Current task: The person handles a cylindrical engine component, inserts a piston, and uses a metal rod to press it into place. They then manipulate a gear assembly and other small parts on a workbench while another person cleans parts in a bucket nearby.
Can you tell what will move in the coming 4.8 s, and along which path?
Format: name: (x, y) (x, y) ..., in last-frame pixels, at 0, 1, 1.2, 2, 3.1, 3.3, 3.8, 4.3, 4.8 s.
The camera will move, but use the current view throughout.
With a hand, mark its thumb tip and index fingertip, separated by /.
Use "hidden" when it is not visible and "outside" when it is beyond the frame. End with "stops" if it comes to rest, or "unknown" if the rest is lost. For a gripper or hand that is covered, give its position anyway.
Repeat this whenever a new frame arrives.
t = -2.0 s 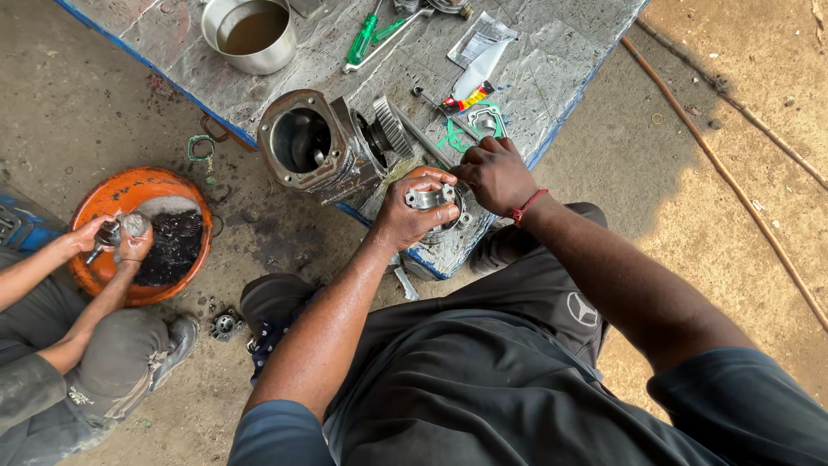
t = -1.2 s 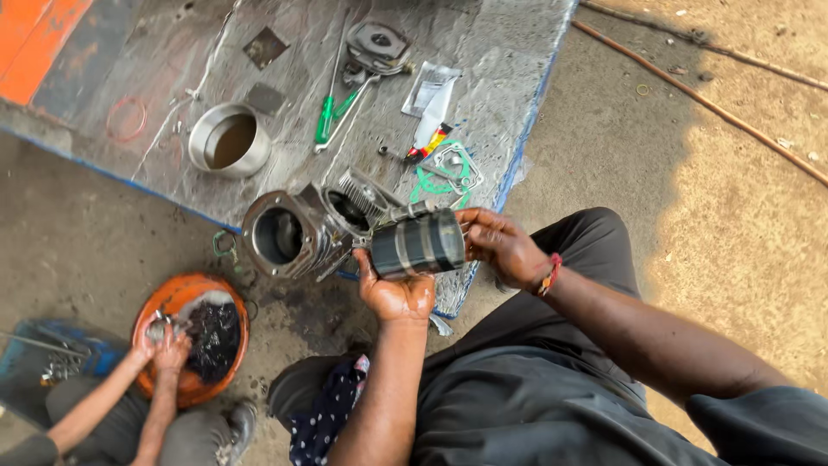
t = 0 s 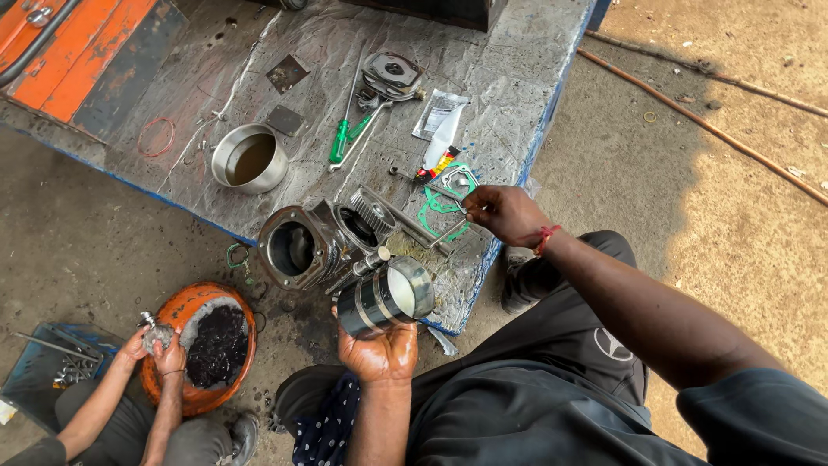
blue banded piston ring compressor: (386, 298) (404, 264) (407, 264) (419, 256) (377, 225) (317, 201) (267, 210) (272, 231) (275, 235)
piston with connecting rod: (400, 293) (417, 258) (420, 257) hidden (351, 243) (310, 226) (283, 261) (279, 246) (274, 230)
small L-shaped metal key: (449, 230) (461, 179) (453, 205) (440, 190) hidden hidden hidden hidden hidden
left hand: (334, 304)/(354, 280) (371, 273)/(387, 246) (370, 267)/(387, 244) (384, 267)/(395, 245) (345, 261)/(379, 221) (294, 290)/(297, 234) (284, 266)/(252, 222) (318, 249)/(265, 207) (324, 251)/(270, 209)
right hand: (469, 219)/(466, 209) (471, 212)/(475, 205) (456, 221)/(465, 216) (464, 197)/(467, 193) (386, 277)/(382, 169) (354, 233)/(329, 124) (292, 240)/(218, 186) (302, 257)/(224, 216) (308, 257)/(227, 214)

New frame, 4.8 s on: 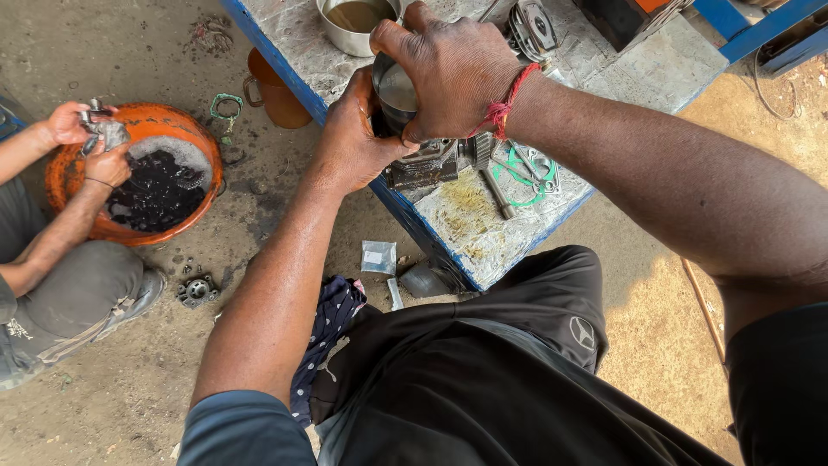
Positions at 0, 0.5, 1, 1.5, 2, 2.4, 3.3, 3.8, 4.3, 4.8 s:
piston with connecting rod: (397, 91) (397, 100) (401, 87) (399, 100) (402, 98) (401, 99) (402, 98) (398, 103) (398, 110) (405, 112)
long metal socket rod: (494, 192) (494, 192) (494, 192) (498, 164) (570, 50) outside (396, 43) (432, 67) (439, 69) (446, 71)
left hand: (424, 144)/(395, 67) (428, 147)/(387, 74) (452, 139)/(362, 49) (447, 123)/(369, 63) (446, 121)/(372, 66) (449, 118)/(374, 65) (446, 123)/(373, 69) (447, 127)/(375, 63) (444, 130)/(373, 65) (448, 132)/(383, 66)
right hand: (414, 139)/(380, 38) (417, 154)/(380, 45) (506, 143)/(513, 132) (512, 182)/(513, 164) outside outside outside outside unknown

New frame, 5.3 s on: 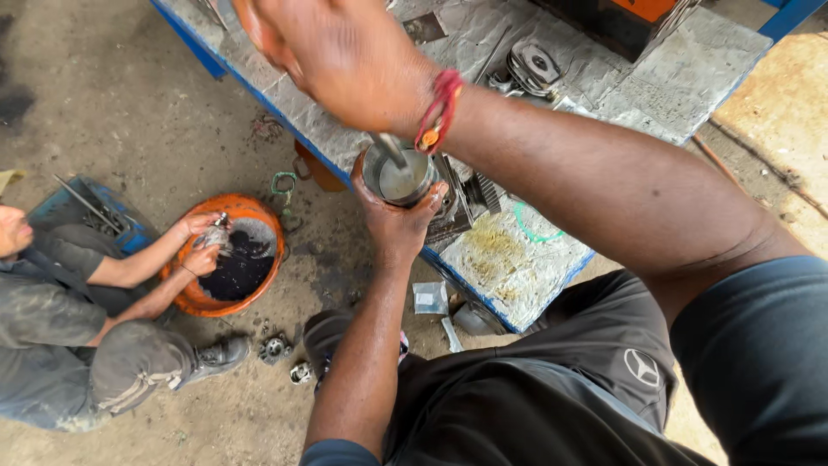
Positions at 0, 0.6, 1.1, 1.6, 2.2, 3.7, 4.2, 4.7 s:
blue banded piston ring compressor: (397, 173) (399, 175) (397, 164) (401, 171) (382, 176) (398, 131) (490, 69) (513, 92)
piston with connecting rod: (399, 179) (400, 180) (401, 168) (407, 178) hidden hidden (418, 167) (418, 167)
long metal socket rod: (387, 145) hidden hidden (363, 145) (290, 66) (556, 124) stops
left hand: (441, 183)/(373, 145) (445, 182)/(378, 141) (443, 178)/(376, 139) (447, 176)/(382, 141) (432, 176)/(370, 140) (435, 162)/(364, 131) (463, 198)/(405, 157) (430, 178)/(408, 158)
right hand: (260, 20)/(277, 49) (268, 15)/(268, 44) (272, 21)/(296, 74) (287, 3)/(298, 60) (319, 83)/(323, 109) (417, 111)/(397, 89) (500, 62)/(510, 37) (530, 79)/(543, 65)

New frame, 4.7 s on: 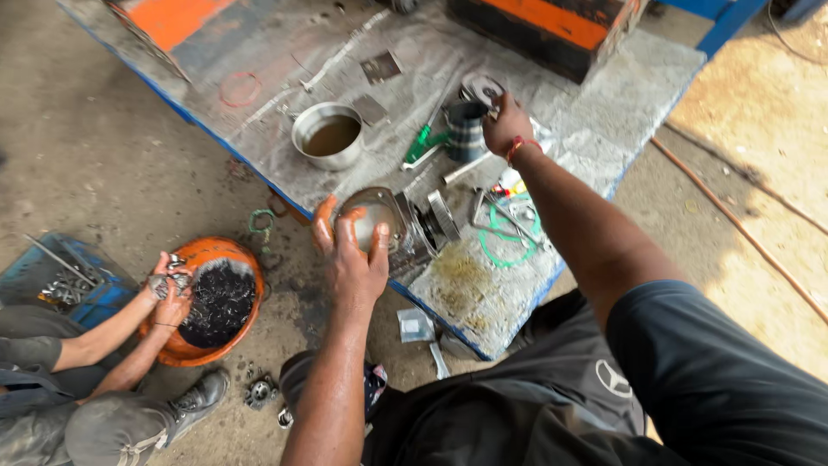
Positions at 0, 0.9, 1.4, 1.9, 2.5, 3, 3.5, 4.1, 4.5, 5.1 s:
blue banded piston ring compressor: (467, 131) (505, 127) stops
engine cylinder block with gear: (395, 230) (396, 226) (393, 229) (395, 220) (403, 229) (376, 241) (411, 240) (436, 227) (492, 212) (543, 207)
left hand: (386, 231)/(362, 214) (412, 244)/(373, 236) (372, 206)/(362, 182) (396, 214)/(343, 171) (388, 187)/(354, 189) (323, 217)/(326, 227) (420, 292)/(408, 285) (358, 243)/(355, 239) (351, 259)/(350, 258) (356, 266)/(348, 268)
right hand: (484, 116)/(495, 101) (445, 213)/(447, 174) (477, 176)/(465, 175) (431, 207)/(435, 181) (451, 183)/(432, 217) (427, 186)/(413, 199) (390, 159)/(379, 184) (472, 197)/(464, 188) (512, 201)/(501, 188) (549, 232)/(543, 213)

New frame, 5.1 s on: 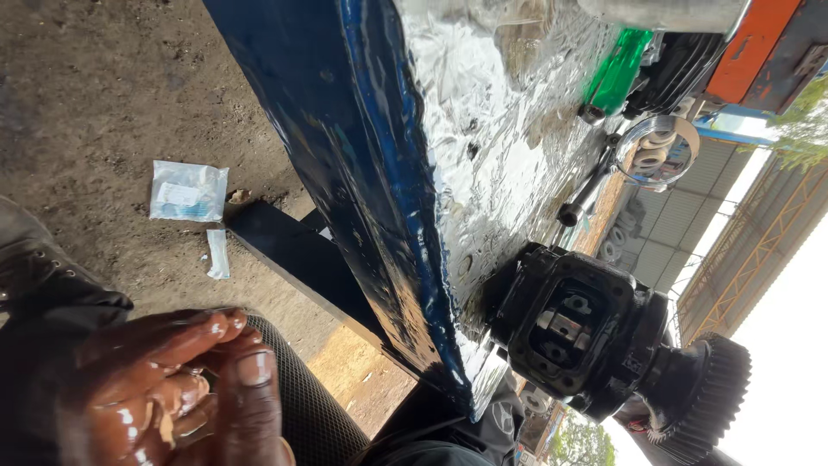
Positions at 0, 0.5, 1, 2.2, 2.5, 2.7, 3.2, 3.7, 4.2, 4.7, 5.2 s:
engine cylinder block with gear: (602, 343) outside outside outside outside outside outside outside outside outside (609, 366)
left hand: (262, 338)/(214, 322) outside outside outside outside unknown
right hand: (621, 424)/(625, 383) (582, 420)/(593, 377) (546, 414)/(574, 381) (508, 414)/(536, 411) outside outside outside outside outside outside (611, 404)/(667, 392)

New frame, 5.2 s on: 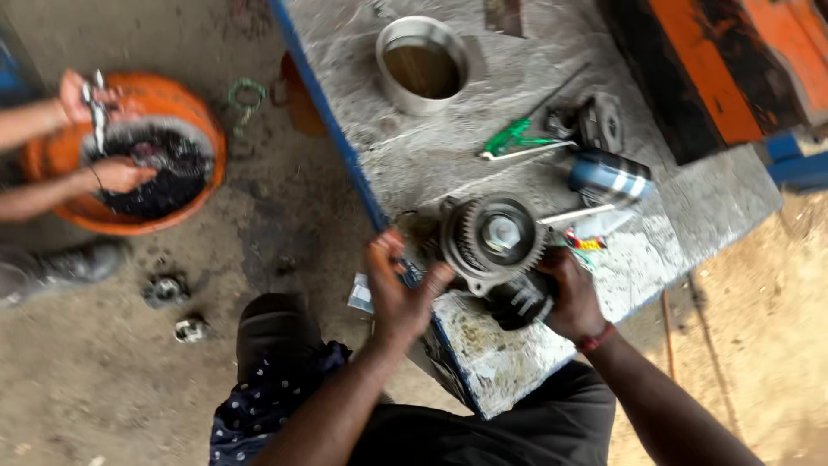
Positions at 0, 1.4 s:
engine cylinder block with gear: (498, 256) (462, 270)
left hand: (453, 264)/(403, 227) (423, 314)/(381, 276)
right hand: (527, 290)/(539, 259) (486, 312)/(491, 273)

